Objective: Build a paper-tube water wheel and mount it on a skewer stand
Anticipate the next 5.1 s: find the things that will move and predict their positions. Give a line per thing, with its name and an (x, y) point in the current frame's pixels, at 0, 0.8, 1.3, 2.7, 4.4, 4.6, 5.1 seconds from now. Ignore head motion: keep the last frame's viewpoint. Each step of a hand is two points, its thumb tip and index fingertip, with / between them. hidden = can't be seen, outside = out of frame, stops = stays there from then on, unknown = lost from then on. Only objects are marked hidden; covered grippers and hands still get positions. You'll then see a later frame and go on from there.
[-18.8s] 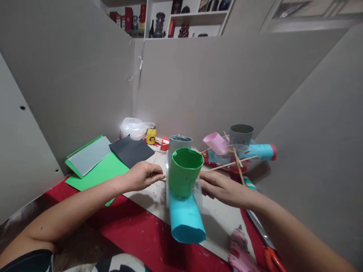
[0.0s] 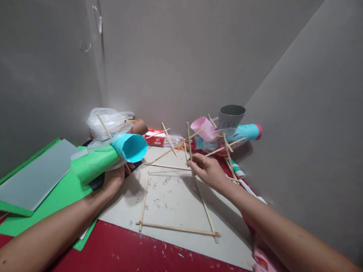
paper-tube water wheel: (112, 150) (108, 138) (121, 135) stops
wooden skewer stand: (181, 185) (179, 186) (181, 185) (180, 190) (180, 187) (180, 188) (185, 193)
pink hot glue gun: (264, 258) (264, 258) (264, 258) (264, 258) (355, 258) (283, 221) (247, 190)
left hand: (125, 154)/(128, 157) (120, 149)/(121, 152) (134, 168)/(132, 163) (191, 167)/(196, 163) (194, 164)/(191, 171) (193, 163)/(191, 169) (195, 168)/(192, 175)
right hand: (188, 162)/(192, 167) (190, 168)/(193, 173) (194, 165)/(198, 171) (192, 164)/(189, 167) (327, 250)/(302, 219) (275, 217)/(258, 215) (234, 186)/(226, 199)

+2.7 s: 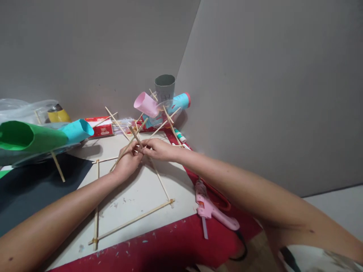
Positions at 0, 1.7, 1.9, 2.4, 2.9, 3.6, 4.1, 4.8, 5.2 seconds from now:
wooden skewer stand: (135, 181) (135, 178) (135, 178) (140, 182) (140, 179) (143, 180) (145, 181) stops
pink hot glue gun: (209, 208) (244, 185) (207, 177) (183, 160) (171, 167) (166, 172) (166, 172) (168, 175) (166, 176)
left hand: (141, 153)/(145, 147) (143, 150)/(142, 157) (142, 149)/(141, 155) (144, 153)/(144, 160) (143, 154)/(145, 158) (145, 156)/(148, 161) (147, 159)/(148, 163) (148, 162)/(149, 168) (148, 162)/(150, 167)
right hand: (141, 150)/(139, 154) (231, 185)/(217, 166) (203, 175)/(194, 176) (174, 160)/(173, 172) (166, 172)/(160, 164) (163, 178)/(157, 168) (162, 177)/(157, 170) (164, 180)/(160, 176) (163, 182)/(157, 175)

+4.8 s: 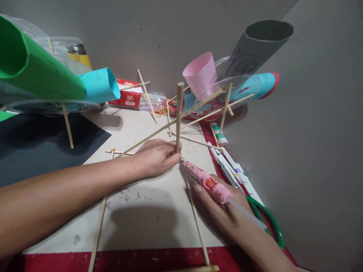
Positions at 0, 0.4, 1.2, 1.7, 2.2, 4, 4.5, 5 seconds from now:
pink hot glue gun: (208, 184) (205, 184) (227, 182) (221, 172) (220, 172) hidden (217, 169) (210, 170)
left hand: (178, 154)/(176, 162) (179, 155)/(177, 162) (180, 155)/(177, 161) (182, 156)/(180, 160) (186, 156)/(183, 159) (176, 160)/(178, 160) (177, 162)/(180, 160) (178, 161)/(181, 164)
right hand: (195, 186)/(187, 176) (193, 188)/(184, 174) (204, 181)/(199, 162) (200, 170)/(192, 171) (192, 173)/(190, 170) unknown

